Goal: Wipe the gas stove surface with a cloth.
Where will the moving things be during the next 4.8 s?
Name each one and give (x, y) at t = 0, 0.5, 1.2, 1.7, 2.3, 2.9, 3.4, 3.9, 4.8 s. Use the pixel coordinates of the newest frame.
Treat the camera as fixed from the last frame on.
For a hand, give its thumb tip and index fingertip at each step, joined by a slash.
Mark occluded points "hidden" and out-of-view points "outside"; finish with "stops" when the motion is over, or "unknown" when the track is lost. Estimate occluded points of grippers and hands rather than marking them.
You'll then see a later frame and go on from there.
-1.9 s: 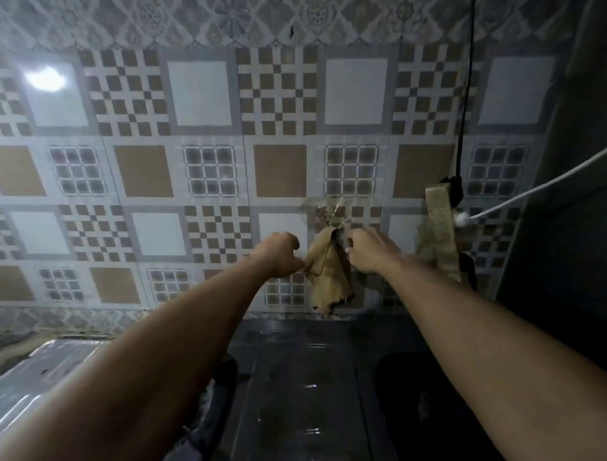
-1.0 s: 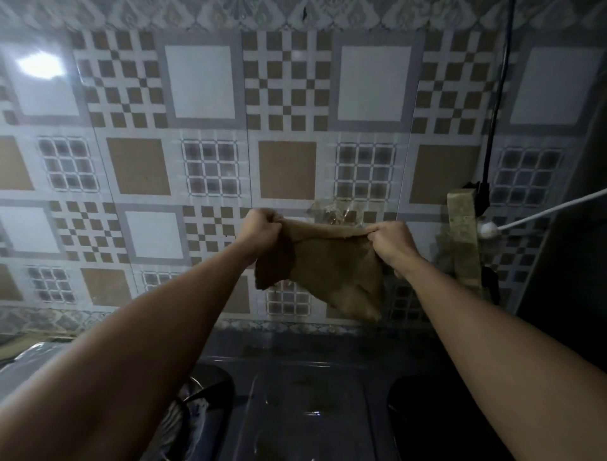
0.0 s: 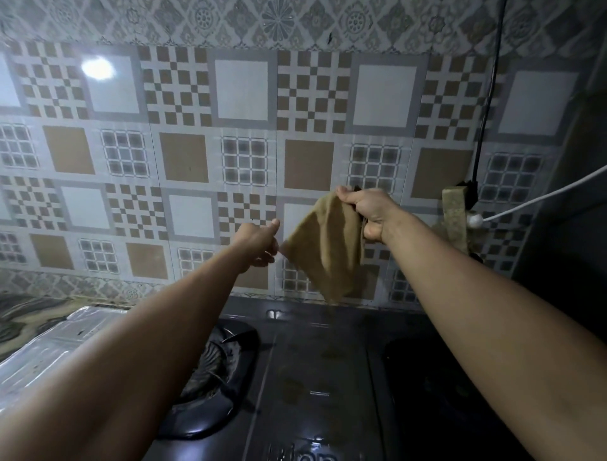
tan cleaning cloth: (327, 245) (326, 251) (308, 257) (302, 285) (291, 300) (273, 321) (243, 313) (187, 307) (246, 313)
left hand: (277, 219)/(278, 247) (292, 240)/(297, 245) (269, 226)/(262, 223) (282, 248)/(282, 250) (301, 264)/(309, 273) (165, 316)/(139, 308) (157, 320)/(129, 327) (145, 320)/(106, 317) (155, 318)/(101, 324)
right hand: (331, 193)/(333, 202) (348, 190)/(342, 199) (351, 221)/(344, 225) (334, 244)/(325, 250) (319, 257)/(297, 265) (269, 311)/(278, 302) (225, 308)/(233, 290) (175, 313)/(162, 293) (244, 317)/(232, 298)

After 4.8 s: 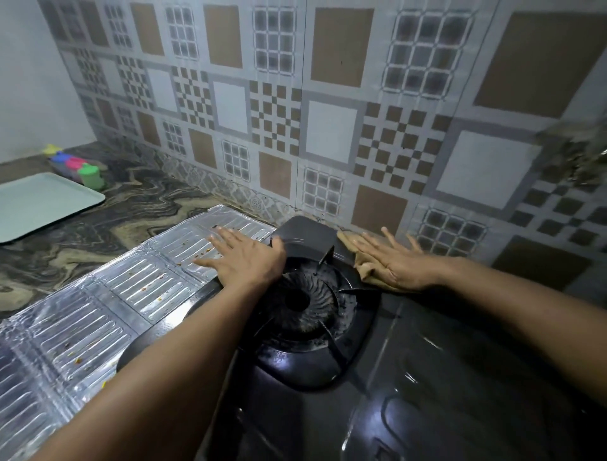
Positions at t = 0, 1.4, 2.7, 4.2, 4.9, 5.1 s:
tan cleaning cloth: (368, 261) (410, 361) (432, 311) (197, 430) (161, 340) (161, 318)
left hand: (275, 236)/(228, 227) (374, 267)/(351, 242) (382, 269)/(350, 240) (221, 276)/(235, 275) (147, 287)/(162, 291) (120, 346)/(126, 363)
right hand: (364, 266)/(354, 239) (399, 368)/(406, 319) (413, 315)/(426, 282) outside/(198, 377) (123, 370)/(161, 305) (125, 333)/(166, 289)

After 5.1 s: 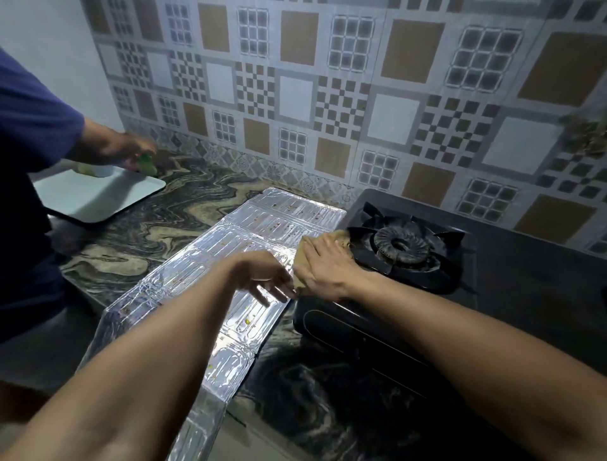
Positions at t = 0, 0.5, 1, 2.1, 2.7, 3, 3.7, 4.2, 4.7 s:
tan cleaning cloth: (313, 257) (317, 257) (337, 229) (358, 201) (394, 199) (439, 209) (525, 233) (554, 251) outside
left hand: (283, 279)/(291, 290) (265, 296)/(288, 295) (314, 262)/(304, 283) (367, 222)/(352, 240) (377, 195)/(336, 204) (407, 188)/(369, 181) (477, 215)/(450, 204) (485, 228)/(463, 210) (590, 260)/(569, 251)
right hand: (296, 266)/(306, 239) (296, 265)/(311, 261) (322, 230)/(334, 228) (355, 206)/(353, 205) (394, 208)/(387, 200) (435, 223)/(434, 215) (509, 247)/(507, 228) (545, 257)/(547, 235) outside

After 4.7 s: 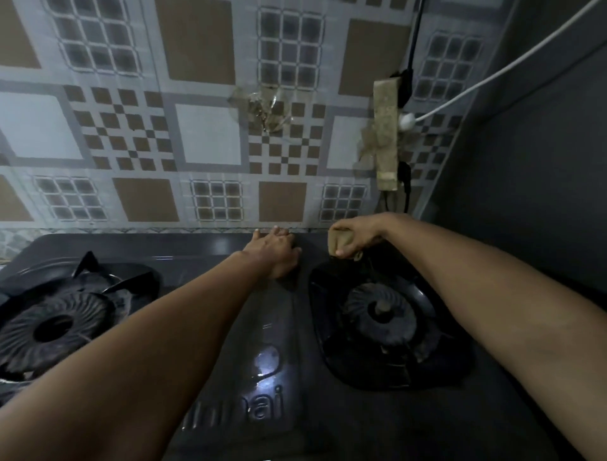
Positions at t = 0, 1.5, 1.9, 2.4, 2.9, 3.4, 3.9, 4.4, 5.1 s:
tan cleaning cloth: (341, 243) (405, 248) (445, 290) (474, 331) (463, 422) (481, 432) (488, 420) (432, 432) (289, 390)
left hand: (300, 245)/(291, 237) (370, 244)/(345, 228) (374, 244)/(350, 224) (427, 286)/(400, 257) (395, 311)/(380, 275) (393, 307)/(379, 282) (394, 308)/(380, 283) (394, 306)/(381, 278) (224, 269)/(208, 248)
right hand: (335, 253)/(333, 225) (404, 246)/(395, 228) (438, 289)/(427, 270) (481, 346)/(461, 342) outside/(421, 404) (451, 458)/(450, 407) (476, 447)/(473, 409) (417, 459)/(432, 438) (246, 427)/(269, 358)

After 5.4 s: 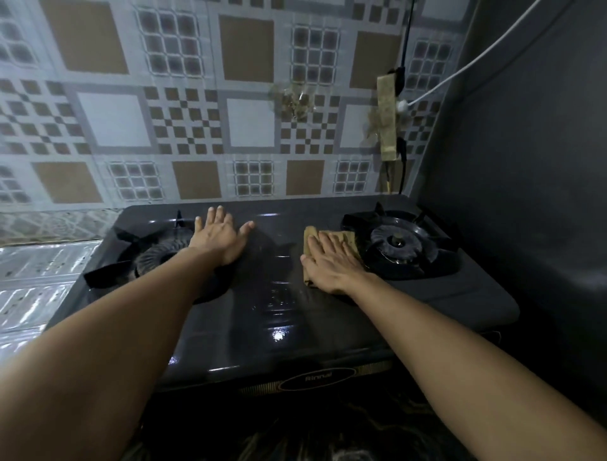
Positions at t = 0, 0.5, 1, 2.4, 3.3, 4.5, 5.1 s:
tan cleaning cloth: (325, 250) (314, 217) (287, 229) (270, 283) (340, 308) (290, 281) (353, 322)
left hand: (250, 222)/(228, 213) (234, 219)/(227, 214) (231, 219)/(231, 218) (230, 220)/(227, 217) (238, 222)/(227, 215) (236, 216)/(222, 203) (317, 252)/(314, 247)
right hand: (304, 253)/(312, 232) (291, 220)/(295, 205) (272, 233)/(268, 214) (245, 295)/(249, 266) (327, 318)/(327, 290) (269, 286)/(275, 261) (329, 355)/(342, 312)

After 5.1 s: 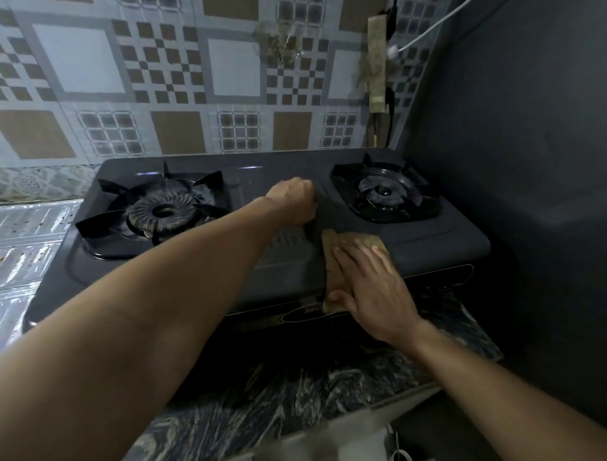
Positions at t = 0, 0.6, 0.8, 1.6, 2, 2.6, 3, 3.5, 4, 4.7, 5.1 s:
tan cleaning cloth: (349, 261) (435, 243) (452, 240) (435, 251) (393, 262) (315, 270) (242, 283) (196, 288) (93, 298) (92, 308) (292, 275)
left hand: (313, 200)/(309, 197) (338, 225)/(335, 230) (343, 231)/(341, 226) (341, 251)/(333, 231) (301, 261)/(293, 245) (188, 286)/(171, 280) (62, 335)/(52, 345) outside/(31, 333) outside/(17, 334) outside (205, 274)/(206, 263)
right hand: (329, 290)/(338, 254) (428, 246)/(429, 229) (454, 240)/(454, 226) (412, 268)/(419, 241) (386, 277)/(372, 239) (308, 285)/(289, 248) (230, 301)/(207, 262) (182, 311)/(158, 268) (66, 333)/(47, 281) (114, 355)/(80, 350) (291, 314)/(261, 266)

